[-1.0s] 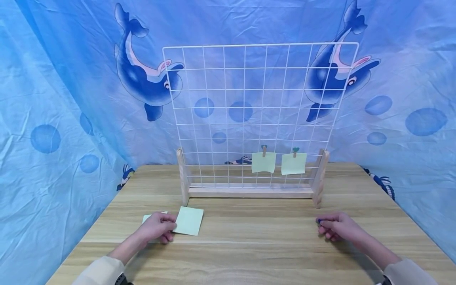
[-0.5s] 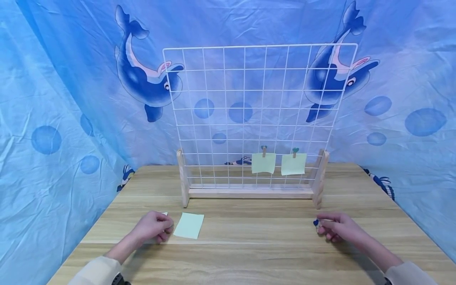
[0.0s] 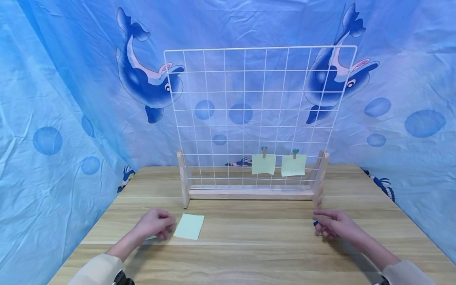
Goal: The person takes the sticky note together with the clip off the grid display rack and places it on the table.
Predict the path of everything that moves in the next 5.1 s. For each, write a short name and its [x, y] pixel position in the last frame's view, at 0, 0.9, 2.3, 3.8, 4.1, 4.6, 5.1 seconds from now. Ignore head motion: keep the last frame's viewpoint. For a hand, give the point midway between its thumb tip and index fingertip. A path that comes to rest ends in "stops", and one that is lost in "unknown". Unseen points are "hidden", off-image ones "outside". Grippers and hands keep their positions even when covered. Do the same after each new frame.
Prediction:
left hand: [169, 224] [191, 207] [227, 185] [251, 166] stops
right hand: [315, 218] [302, 199] [273, 164] [260, 149] stops

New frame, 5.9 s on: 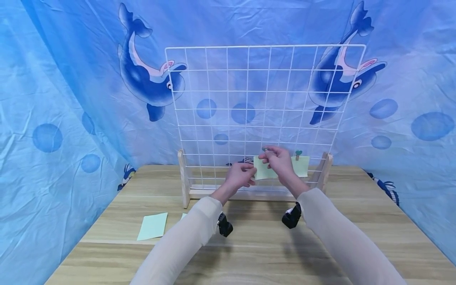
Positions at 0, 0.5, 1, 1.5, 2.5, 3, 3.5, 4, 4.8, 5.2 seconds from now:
light green sticky note: [264, 169] [264, 169] [263, 170] [262, 169] [264, 170] [264, 170] [262, 172] [251, 176] [241, 183] [236, 188]
wooden clip with teal heart: [264, 150] [264, 150] [264, 150] [264, 151] [264, 151] hidden hidden hidden [275, 170] [280, 178]
left hand: [253, 170] [252, 170] [251, 171] [250, 172] [251, 172] [251, 173] [248, 174] [238, 180] [227, 188] [222, 195]
right hand: [261, 149] [261, 149] [261, 149] [261, 148] [262, 150] [263, 147] [265, 148] [265, 154] [273, 170] [278, 179]

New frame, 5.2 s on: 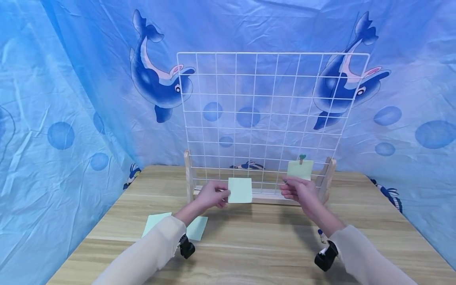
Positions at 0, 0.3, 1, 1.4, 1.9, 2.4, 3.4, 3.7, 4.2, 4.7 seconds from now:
light green sticky note: [240, 190] [237, 195] [234, 209] [232, 214] [228, 223] [233, 227] stops
wooden clip with teal heart: [284, 180] hidden hidden hidden [300, 225] [303, 228] [304, 229] [309, 231] stops
left hand: [226, 196] [223, 200] [221, 213] [218, 220] [214, 228] [213, 227] [216, 221] [224, 212] [242, 202] [252, 194]
right hand: [282, 181] [286, 187] [295, 204] [296, 214] [298, 224] [300, 226] [302, 224] [304, 215] [309, 204] [313, 195]

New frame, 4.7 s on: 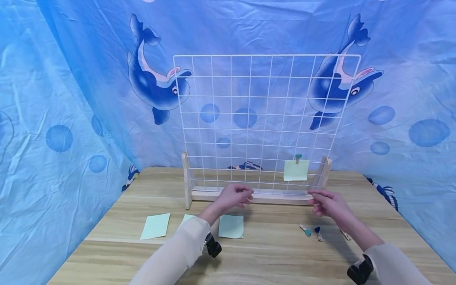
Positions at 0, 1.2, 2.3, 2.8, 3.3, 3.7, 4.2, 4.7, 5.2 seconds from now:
light green sticky note: [296, 170] [296, 170] [295, 171] [296, 171] [296, 172] [295, 171] [289, 174] [282, 181] [275, 190]
wooden clip with green heart: [298, 158] [298, 158] [298, 156] [297, 156] [298, 155] [301, 152] [305, 153] [309, 161] [309, 180]
left hand: [249, 194] [278, 176] [288, 168] [287, 167] [286, 167] [285, 168] [278, 170] [271, 178] [264, 186]
right hand: [309, 194] [302, 160] [295, 155] [296, 155] [296, 154] [297, 151] [302, 152] [306, 161] [305, 181]

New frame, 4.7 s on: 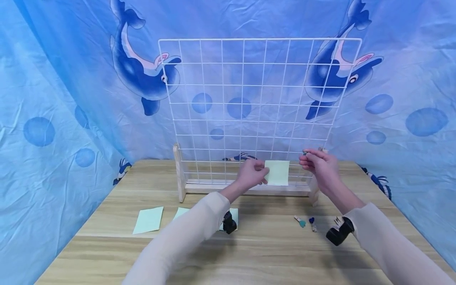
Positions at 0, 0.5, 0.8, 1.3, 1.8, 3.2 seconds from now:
light green sticky note: [276, 173] [270, 182] [266, 189] [263, 199] [261, 207] [268, 222]
wooden clip with green heart: [304, 153] [304, 172] [304, 187] [308, 204] [311, 216] [324, 231]
left hand: [265, 170] [258, 178] [255, 187] [252, 198] [246, 207] [243, 207]
right hand: [302, 153] [300, 173] [300, 187] [307, 203] [310, 216] [323, 233]

